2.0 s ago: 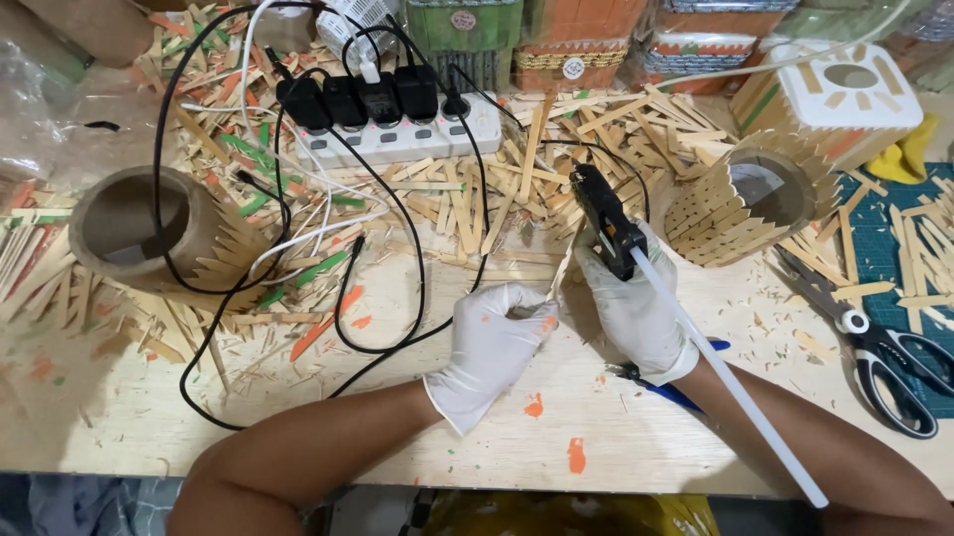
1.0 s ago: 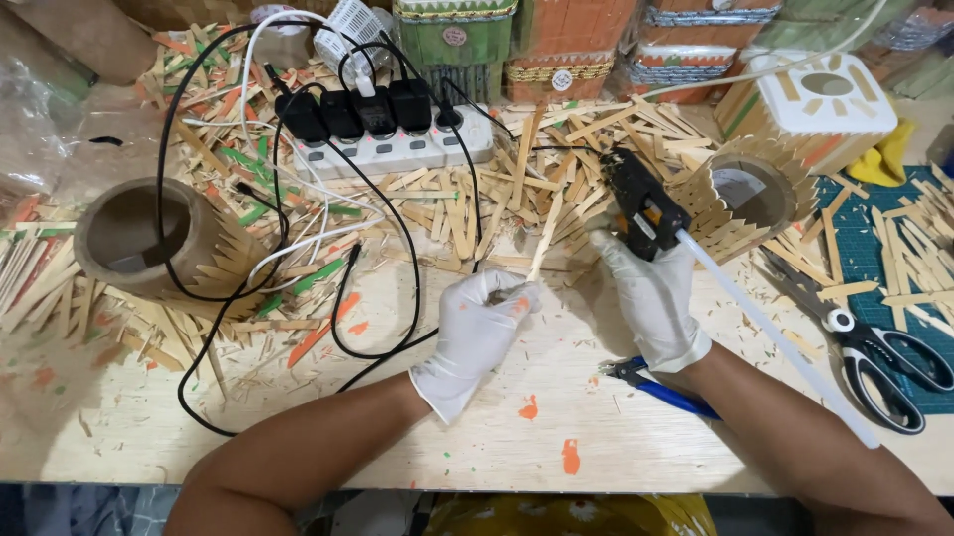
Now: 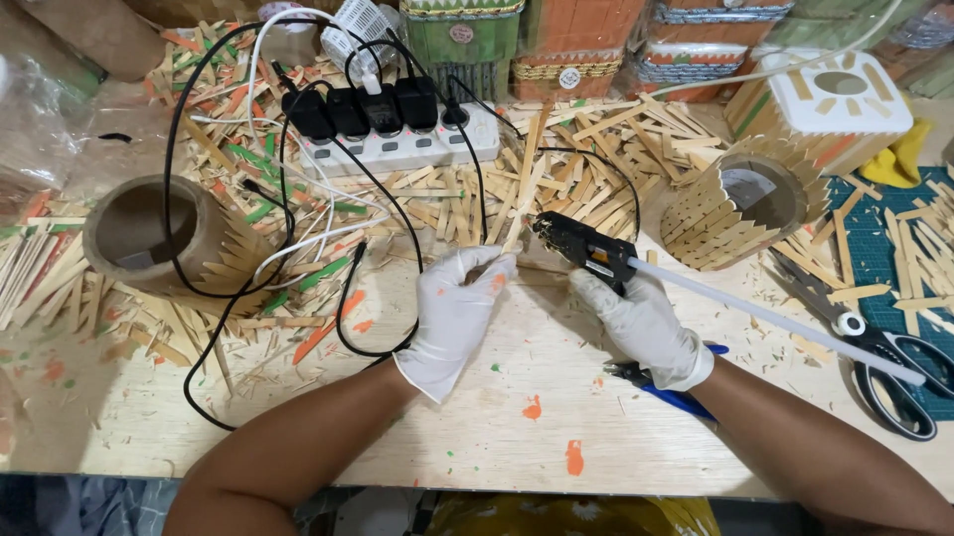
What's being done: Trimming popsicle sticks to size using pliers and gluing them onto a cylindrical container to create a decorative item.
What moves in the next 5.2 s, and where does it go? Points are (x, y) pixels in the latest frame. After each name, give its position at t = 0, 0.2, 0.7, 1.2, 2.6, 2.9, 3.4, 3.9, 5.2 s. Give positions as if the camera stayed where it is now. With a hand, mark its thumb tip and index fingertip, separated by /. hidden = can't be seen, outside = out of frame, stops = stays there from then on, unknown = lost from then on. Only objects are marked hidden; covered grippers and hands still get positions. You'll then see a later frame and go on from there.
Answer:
black hot glue gun: (586, 249) (590, 247) (586, 250) (588, 249) (566, 208) (530, 221) (547, 222) stops
cylindrical container covered in pointed sticks: (741, 205) (741, 205) (741, 205) (741, 205) (741, 205) (741, 205) (791, 224) (799, 246) (752, 239)
pointed popsicle stick: (517, 223) (515, 223) (514, 231) (515, 232) (456, 150) (499, 165) (622, 324) hidden (775, 233)
left hand: (520, 262)/(509, 250) (519, 263)/(511, 253) (526, 268)/(516, 255) (526, 268)/(514, 255) (463, 209)/(460, 200) (484, 216)/(483, 203) (620, 332)/(625, 328) (683, 285)/(724, 253) (727, 232)/(719, 187)
right hand: (561, 277)/(569, 263) (565, 277)/(575, 262) (564, 274)/(567, 268) (569, 264)/(575, 267) (576, 257)/(584, 206) (553, 255)/(561, 196) (718, 286)/(722, 279) (878, 346)/(910, 346) (772, 287)/(792, 274)

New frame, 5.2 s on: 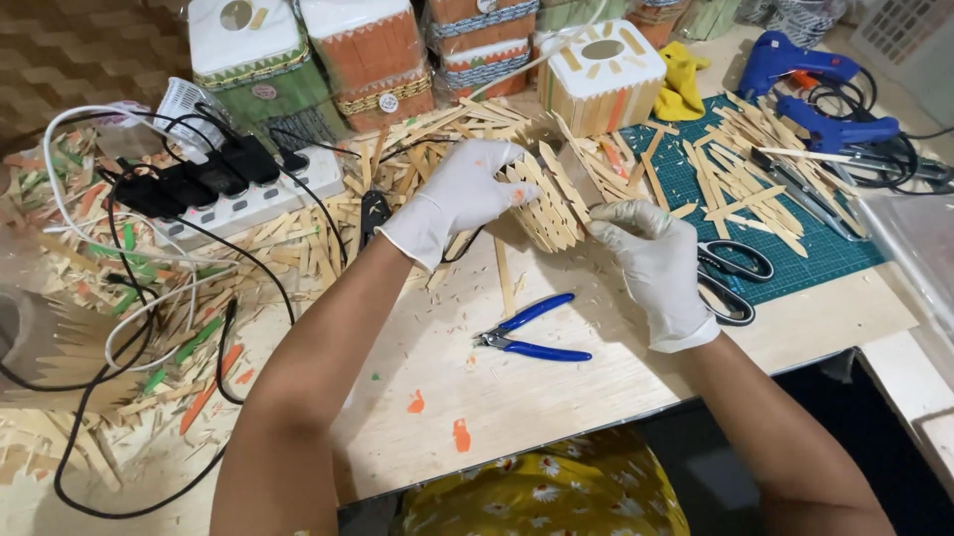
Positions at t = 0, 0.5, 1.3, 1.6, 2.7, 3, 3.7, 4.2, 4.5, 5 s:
cylindrical container covered in pointed sticks: (555, 194) (559, 190) (558, 192) (560, 194) (566, 199) (561, 196) (565, 182) (546, 188) (534, 178) (531, 170)
left hand: (541, 194)/(529, 158) (567, 193)/(546, 162) (569, 186)/(541, 172) (570, 191)/(543, 177) (562, 201)/(558, 174) (563, 192)/(570, 136) (586, 206)/(570, 103) (386, 242)/(381, 192) (356, 254)/(350, 211) (334, 240)/(323, 203)
right hand: (577, 228)/(589, 212) (585, 226)/(595, 210) (588, 228)/(595, 211) (598, 224)/(594, 211) (613, 239)/(589, 220) (652, 222)/(636, 199) (646, 219)/(631, 214) (531, 266)/(605, 173) (510, 233)/(563, 149) (599, 182)/(607, 101)

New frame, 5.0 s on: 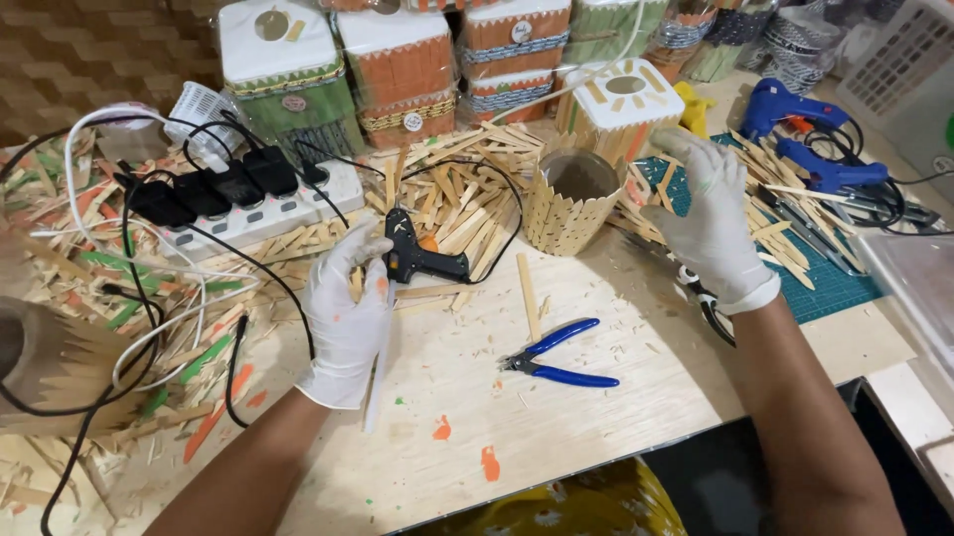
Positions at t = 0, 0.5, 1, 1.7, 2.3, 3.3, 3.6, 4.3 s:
cylindrical container covered in pointed sticks: (571, 198) (567, 199) (569, 193) (568, 189) (562, 190) (553, 185) stops
left hand: (376, 261)/(371, 223) (353, 254)/(339, 216) (367, 269)/(363, 224) (559, 238)/(573, 180) (569, 226)/(561, 196) (542, 232)/(557, 150) (490, 254)/(498, 192) (339, 339)/(347, 271)
right hand: (637, 213)/(653, 138) (586, 221)/(591, 197) (616, 162)/(610, 147) (709, 174)/(715, 173) (607, 208)/(618, 191) (628, 201)/(633, 192) (640, 189)/(639, 184) (486, 174)/(493, 173)

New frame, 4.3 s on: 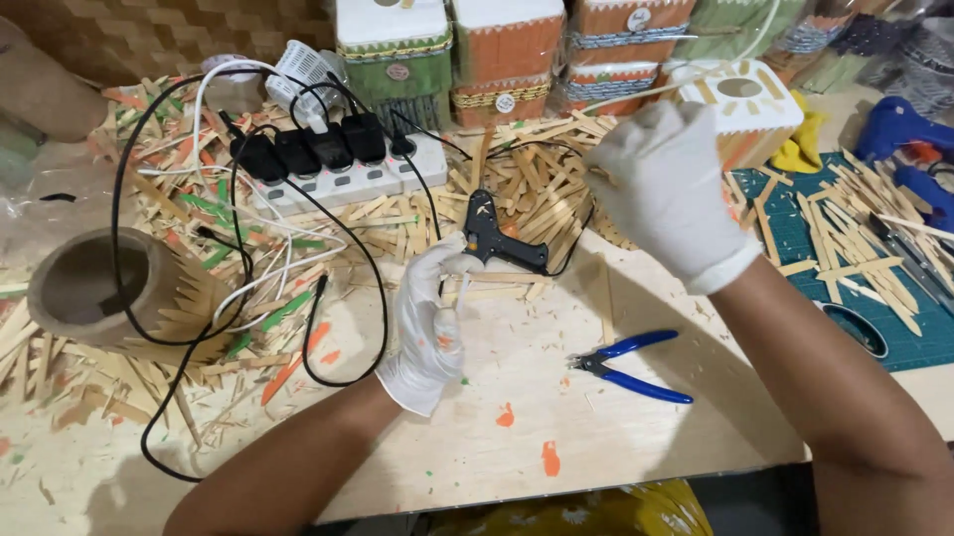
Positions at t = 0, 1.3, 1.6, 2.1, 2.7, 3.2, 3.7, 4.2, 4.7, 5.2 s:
wooden popsicle stick: hidden (513, 282) (512, 300) (504, 284) (504, 279) (503, 284) (563, 235) (571, 278) stops
long wooden popsicle stick: (607, 302) (607, 302) (607, 302) (619, 282) (621, 270) stops
blue-handled cutting pliers: (626, 363) (626, 363) (623, 361) (676, 338) (709, 302) stops
black and white scissors: (829, 316) (829, 316) (829, 316) (829, 316) (799, 296) (897, 255) (627, 243) (600, 277) stops
left hand: (448, 316)/(450, 248) (521, 305)/(529, 302) (522, 306)/(527, 291) (504, 300)/(502, 281) (505, 291)/(502, 272) (502, 289)/(508, 274) (578, 243)/(560, 221) (585, 273)/(573, 246) stops
right hand: (595, 164)/(604, 164) (597, 275)/(608, 230) (624, 399)/(630, 316) (675, 357)/(685, 301) (816, 345)/(841, 309) (884, 305)/(889, 280) (612, 304)/(604, 288) (568, 320)/(581, 321) (569, 324)/(580, 326) (585, 320)/(593, 326)

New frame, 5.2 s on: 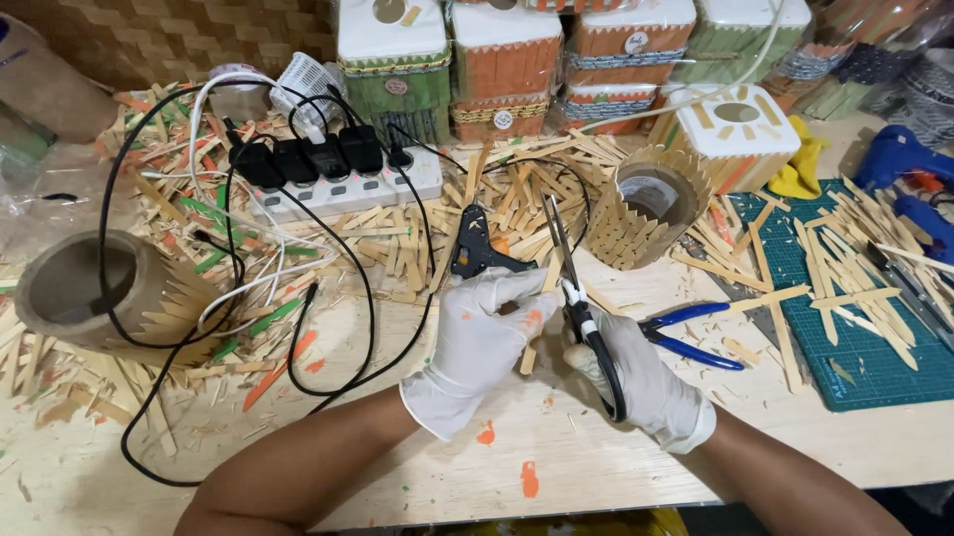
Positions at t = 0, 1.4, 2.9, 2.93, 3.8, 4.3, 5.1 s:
wooden popsicle stick: (541, 310) (535, 308) (548, 272) (549, 272) (568, 267) (544, 304) (540, 321)
black and white scissors: (578, 307) (572, 314) (600, 282) (609, 275) (654, 274) (590, 295) (569, 313)
left hand: (560, 302)/(546, 273) (558, 296)/(550, 285) (548, 289)/(546, 271) (547, 290)/(546, 273) (540, 281)/(533, 256) (550, 286)/(546, 282) (551, 303)/(541, 278)
right hand: (555, 347)/(565, 352) (560, 367)/(557, 361) (563, 317)/(570, 337) (568, 310)/(573, 329) (592, 299)/(600, 297) (544, 334)/(554, 334) (543, 357)/(559, 352)

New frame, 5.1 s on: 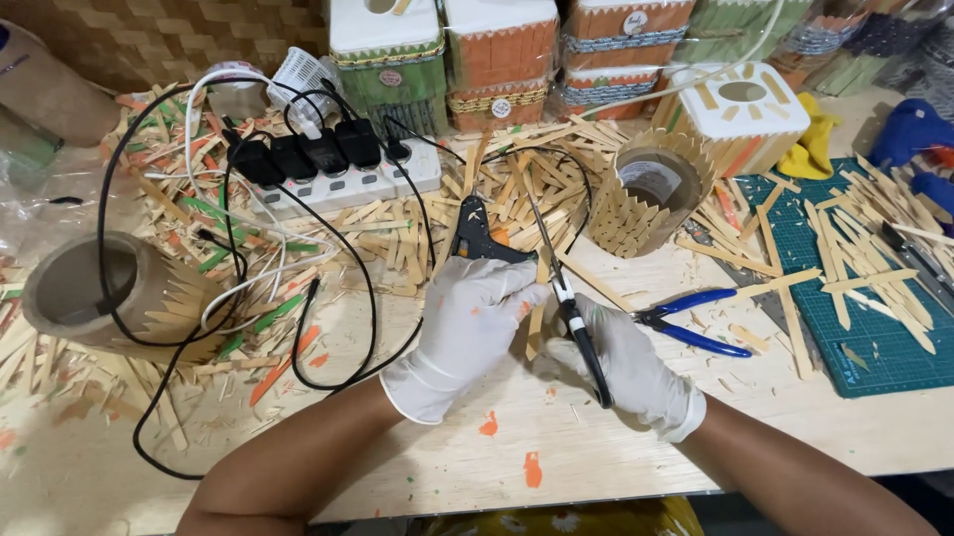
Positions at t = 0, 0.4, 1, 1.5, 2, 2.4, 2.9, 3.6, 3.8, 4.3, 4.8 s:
wooden popsicle stick: (537, 310) (535, 310) (535, 311) (538, 314) (519, 290) (514, 265) (524, 335) (528, 338) (525, 337) (522, 312) (521, 301)
black and white scissors: (566, 301) (565, 302) (565, 304) (567, 302) (583, 278) (580, 291) (571, 317) (569, 315) (566, 308) (647, 277) (774, 263)
left hand: (547, 291)/(537, 266) (543, 290)/(540, 268) (545, 293)/(541, 270) (542, 291)/(535, 268) (541, 272)/(539, 250) (521, 255)/(546, 253) (565, 301)/(547, 280) (557, 300)/(544, 283) (551, 300)/(541, 282) (549, 281)/(536, 260) (541, 274)/(534, 255)
right hand: (541, 346)/(558, 341) (544, 347)/(562, 345) (543, 350)/(562, 346) (546, 343)/(565, 352) (568, 313)/(577, 345) (552, 336)/(568, 336) (547, 365)/(548, 340) (547, 358)/(560, 353) (545, 354)/(563, 358) (603, 319)/(598, 314) (722, 316)/(687, 289)

